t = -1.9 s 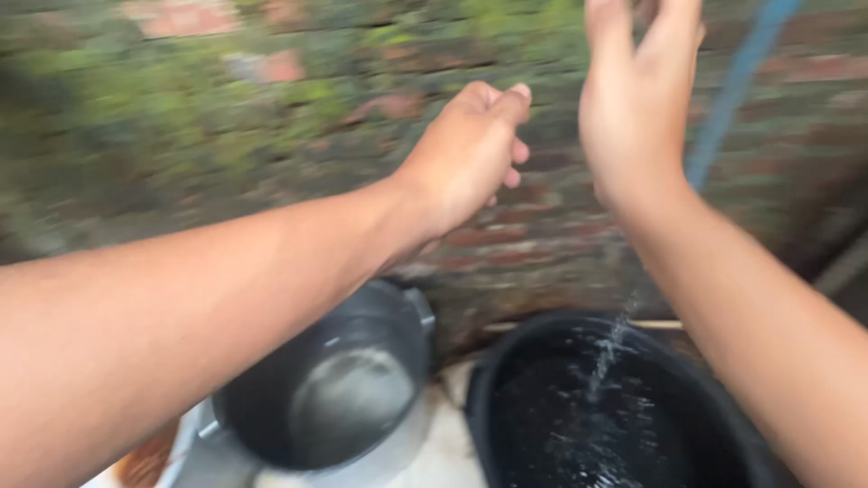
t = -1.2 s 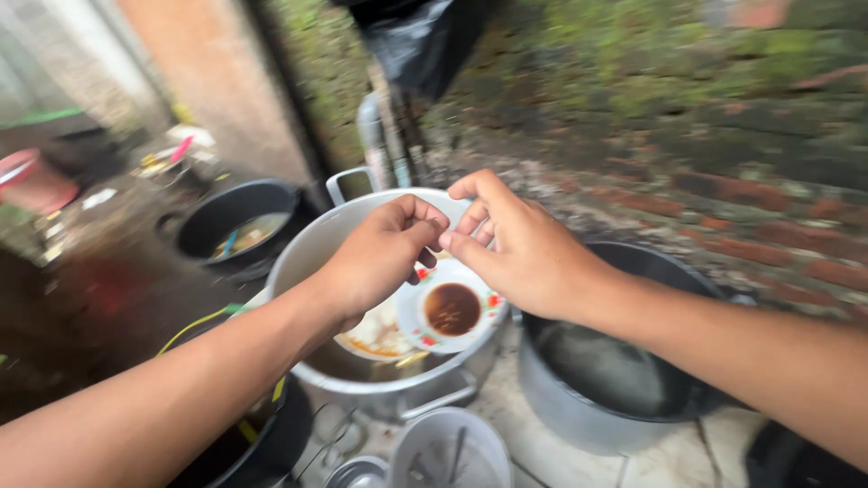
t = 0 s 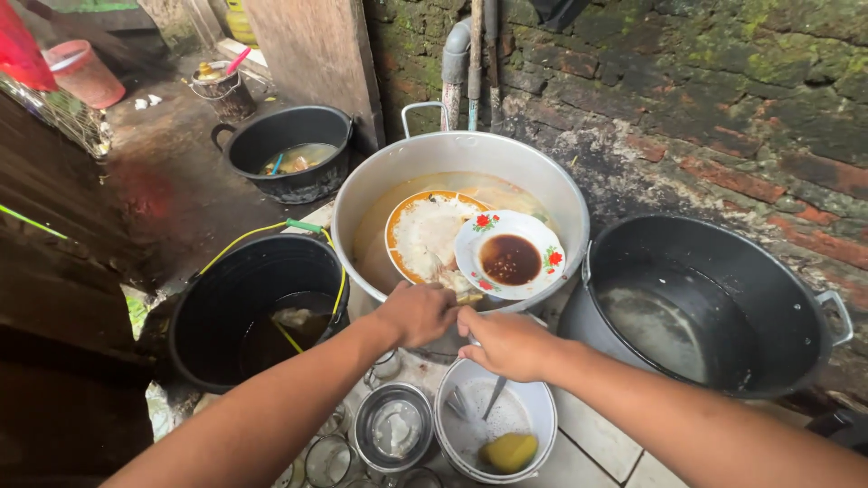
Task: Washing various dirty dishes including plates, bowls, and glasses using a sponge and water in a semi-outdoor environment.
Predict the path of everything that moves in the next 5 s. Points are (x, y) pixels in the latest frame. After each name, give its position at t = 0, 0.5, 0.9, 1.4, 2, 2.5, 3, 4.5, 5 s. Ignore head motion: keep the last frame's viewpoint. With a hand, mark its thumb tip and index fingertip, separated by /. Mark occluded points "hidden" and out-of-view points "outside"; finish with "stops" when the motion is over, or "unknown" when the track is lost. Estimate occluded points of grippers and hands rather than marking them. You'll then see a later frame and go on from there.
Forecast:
black bucket with yellow handle: (260, 312) (260, 312) (260, 312) (260, 312) (269, 311) (245, 310) (236, 330) (228, 367) (206, 345)
left hand: (457, 314)/(449, 312) (459, 309)/(455, 298) (434, 330)/(435, 318) (377, 270)/(370, 274) (328, 340)/(327, 343) (263, 280)/(255, 291) (268, 294)/(272, 297) (124, 355)/(130, 362) (76, 377)/(98, 384)
right hand: (463, 355)/(468, 329) (464, 306)/(478, 304) (461, 303)/(474, 300) (440, 247)/(458, 260) (314, 190)/(356, 200) (270, 199)/(320, 203) (247, 230)/(286, 213) (237, 265)/(264, 247) (184, 270)/(213, 252)

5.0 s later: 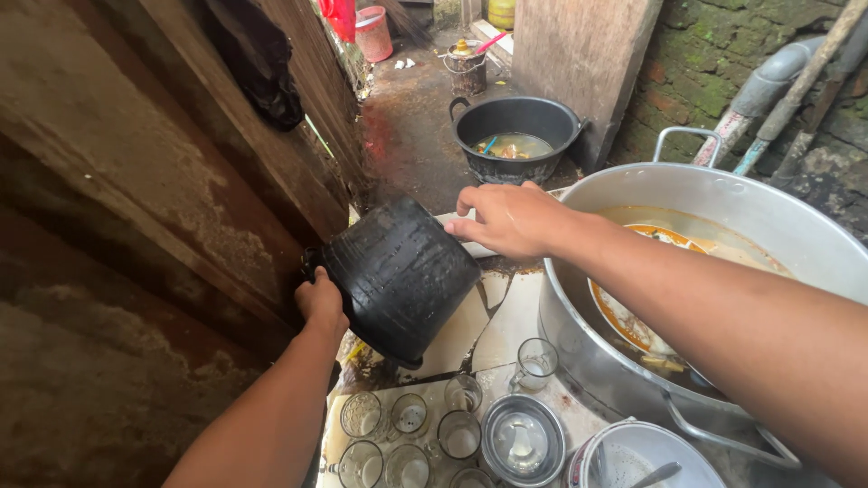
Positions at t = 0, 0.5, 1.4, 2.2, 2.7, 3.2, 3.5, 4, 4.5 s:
black bucket with yellow handle: (397, 282) (387, 242) (484, 175) (420, 157) (439, 155) (482, 137) (488, 126) outside hidden
left hand: (321, 266)/(328, 277) (306, 254)/(325, 253) (450, 157)/(459, 186) (401, 247)/(389, 252) (400, 246)/(399, 253) (352, 284)/(344, 270) (399, 204)/(395, 206) (644, 116)/(645, 89) unknown
right hand: (451, 228)/(467, 220) (399, 216)/(415, 190) (552, 127)/(543, 63) (471, 113)/(452, 49) (488, 110)/(464, 49) (530, 91)/(511, 32) (567, 62)/(553, 2) outside unknown

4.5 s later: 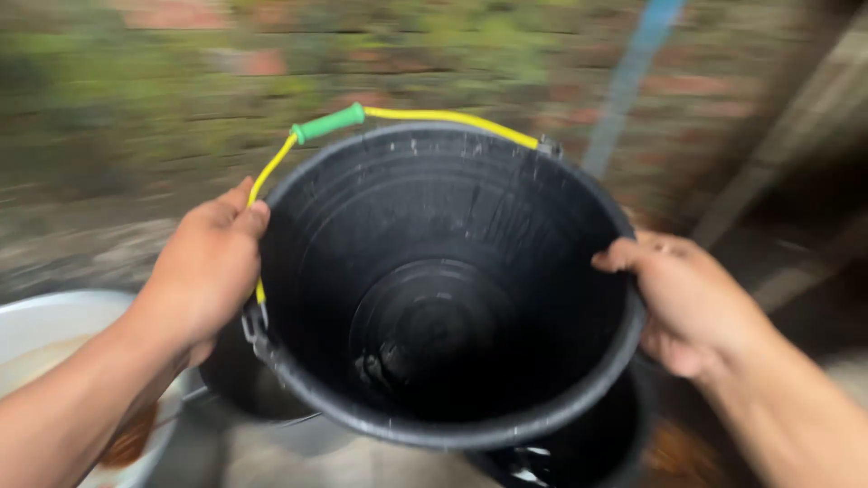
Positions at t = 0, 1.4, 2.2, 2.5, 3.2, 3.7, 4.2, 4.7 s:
black bucket with yellow handle: (445, 285) outside outside outside hidden hidden hidden hidden
left hand: (254, 208)/(252, 188) (565, 485)/(568, 464) (485, 278)/(506, 299) (153, 196)/(195, 231) outside outside outside outside
right hand: (606, 258)/(599, 255) outside (630, 302)/(626, 291) (298, 230)/(296, 235) outside outside outside outside

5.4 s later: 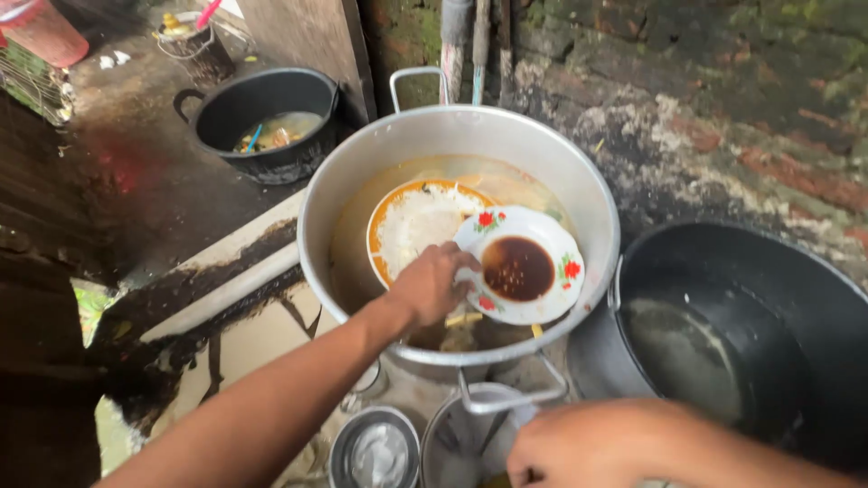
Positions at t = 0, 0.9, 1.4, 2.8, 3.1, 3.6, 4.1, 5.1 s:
white bowl with red flowers: (518, 264) (512, 246) (516, 265) (526, 259) stops
left hand: (468, 285)/(475, 268) (490, 288)/(494, 280) (396, 258)/(364, 242) (518, 259)/(494, 278) (414, 264)/(428, 242) (458, 292)/(453, 286) (518, 297)/(514, 294) (339, 422)/(327, 429)
right hand: outside (517, 346)/(512, 359) (493, 332)/(493, 299) (694, 323)/(678, 334) (648, 310)/(635, 328) (640, 325)/(629, 343) (847, 284)/(796, 306) (570, 323)/(554, 343)

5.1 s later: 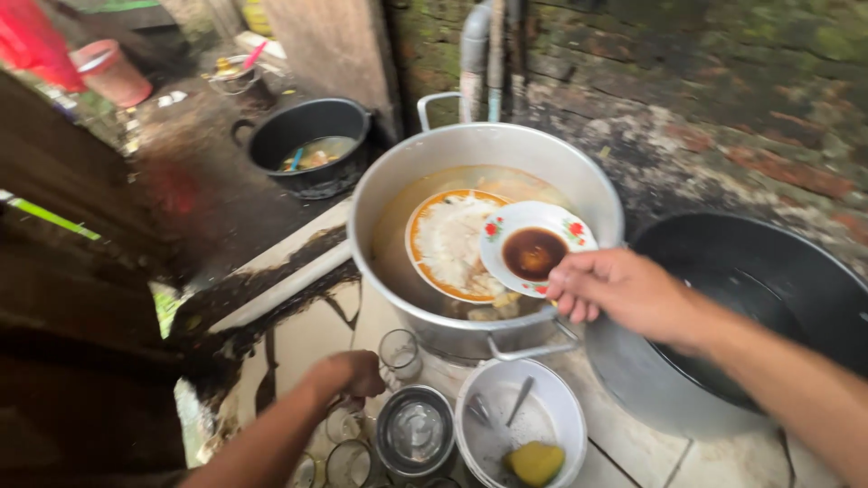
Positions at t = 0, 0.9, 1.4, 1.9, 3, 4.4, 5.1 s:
small stainless steel bowl: (415, 430) (415, 430) (415, 430) (408, 425) (388, 420) outside outside
left hand: (379, 390)/(368, 398) (378, 391)/(383, 398) (373, 389)/(376, 394) (385, 407)/(380, 400) (385, 398)/(377, 406) outside outside
right hand: (566, 279)/(555, 298) (384, 307)/(393, 311) (392, 320)/(398, 319) (401, 352)/(407, 348) (390, 368)/(396, 369) outside outside

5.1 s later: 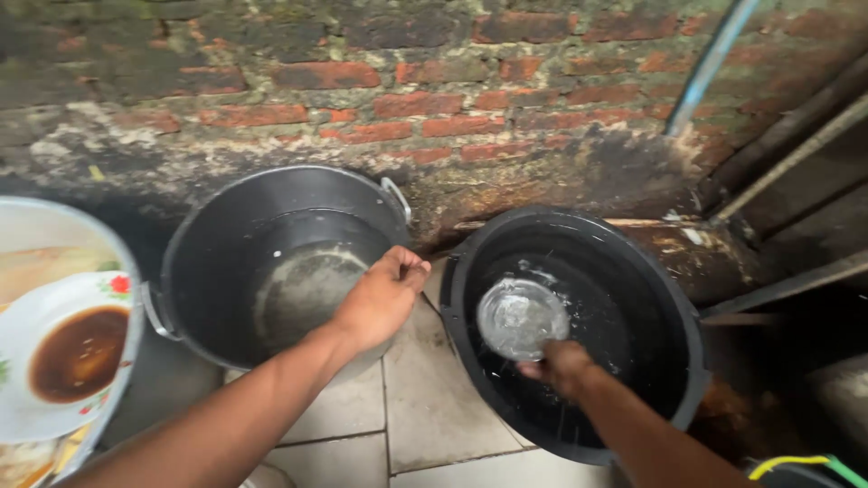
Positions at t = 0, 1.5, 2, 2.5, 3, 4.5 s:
small stainless steel bowl: (522, 319) outside (537, 292) (508, 302) (360, 202) (520, 237)
left hand: (424, 265)/(418, 270) (12, 329)/(4, 334) (382, 238)/(378, 226) (384, 263)/(379, 259) (226, 234)/(229, 239) (295, 248)/(294, 239)
right hand: (545, 344)/(539, 347) (69, 238)/outside (559, 319)/(578, 302) (535, 322)/(524, 331) (399, 213)/(397, 235) (540, 267)/(559, 239)

